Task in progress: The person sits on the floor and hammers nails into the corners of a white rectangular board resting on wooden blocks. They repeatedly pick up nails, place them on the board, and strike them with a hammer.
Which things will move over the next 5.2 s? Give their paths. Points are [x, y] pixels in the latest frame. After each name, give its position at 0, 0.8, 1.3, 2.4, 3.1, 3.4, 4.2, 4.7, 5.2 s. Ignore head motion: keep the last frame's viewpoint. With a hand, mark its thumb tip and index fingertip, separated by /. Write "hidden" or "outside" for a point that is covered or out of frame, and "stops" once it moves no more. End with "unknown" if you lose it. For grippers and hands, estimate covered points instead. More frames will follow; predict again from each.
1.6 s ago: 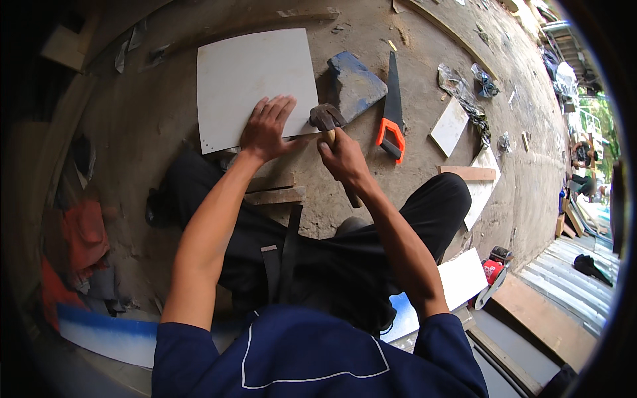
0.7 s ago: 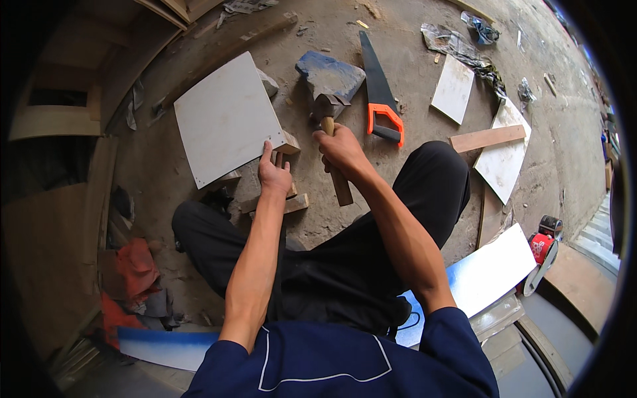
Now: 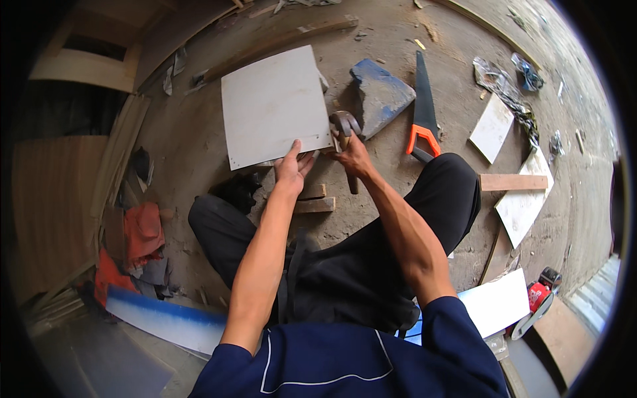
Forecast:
white board with wooden legs: [275, 106] [270, 108] [272, 108] [268, 108] [271, 108] [270, 110] [267, 115] stops
claw hammer with wooden handle: [347, 147] [347, 145] [346, 146] [345, 143] [349, 143] [350, 147] [349, 156] [385, 185] [382, 182]
left hand: [298, 139]/[298, 140] [284, 144]/[284, 146] [246, 130]/[218, 138] [259, 126]/[228, 130] [244, 133]/[233, 126] [239, 138]/[239, 133] [237, 145]/[238, 148] [235, 145]/[234, 156] [237, 145]/[239, 153]
right hand: [326, 154]/[333, 130] [331, 152]/[333, 133] [332, 156]/[333, 135] [336, 153]/[342, 134] [340, 151]/[343, 135] [339, 153]/[342, 132] [338, 160]/[347, 142] [372, 185]/[384, 178] [347, 138]/[350, 137]

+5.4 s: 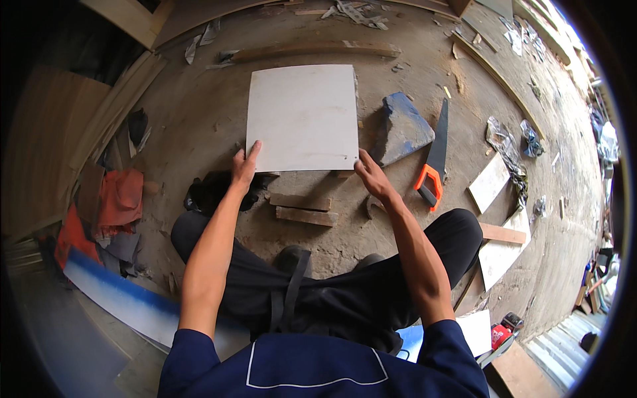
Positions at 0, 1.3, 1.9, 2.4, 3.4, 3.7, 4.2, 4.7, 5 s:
left hand: [256, 141]/[259, 148] [284, 181]/[267, 173] [273, 191]/[264, 185] [213, 195]/[214, 192] [241, 206]/[241, 205] [318, 169]/[314, 168] [340, 164]/[336, 159] stops
right hand: [350, 163]/[351, 149] [347, 179]/[352, 168] [346, 196]/[356, 195] [270, 214]/[271, 208] [350, 204]/[361, 202] [355, 192]/[364, 178] [344, 178]/[348, 161] [342, 180]/[347, 160] [348, 179]/[349, 164]

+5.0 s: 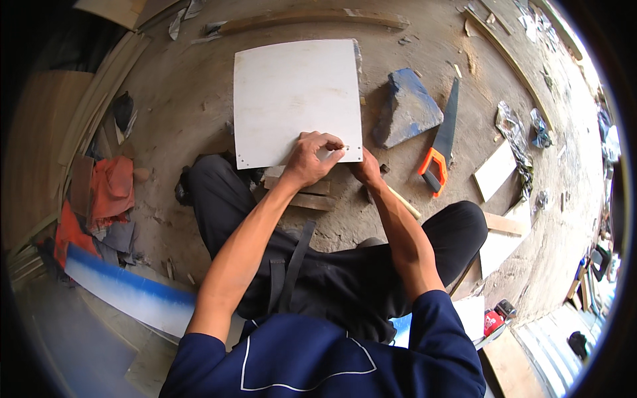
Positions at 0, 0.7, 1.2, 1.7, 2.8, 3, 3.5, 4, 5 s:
claw hammer with wooden handle: [393, 194] [393, 194] [393, 194] [393, 194] [392, 193] [393, 193] [386, 198] [400, 181] [373, 184]
right hand: [348, 158]/[349, 142] [350, 159]/[348, 149] [350, 159]/[349, 148] [349, 160]/[353, 146] [386, 198]/[395, 191] [386, 197]/[392, 188] [379, 196]/[386, 189] [389, 171]/[394, 172] [361, 177]/[368, 169]

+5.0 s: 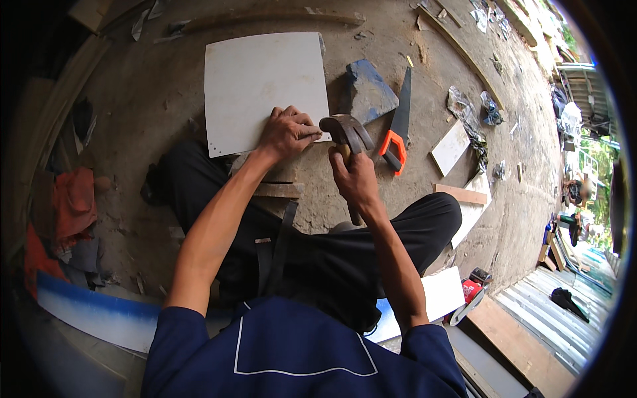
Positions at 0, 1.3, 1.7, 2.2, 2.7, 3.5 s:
left hand: [318, 139]/[316, 134] [314, 138]/[313, 133] [313, 139]/[312, 133] [293, 147]/[313, 109] [287, 144]/[316, 107] [289, 142]/[313, 107]

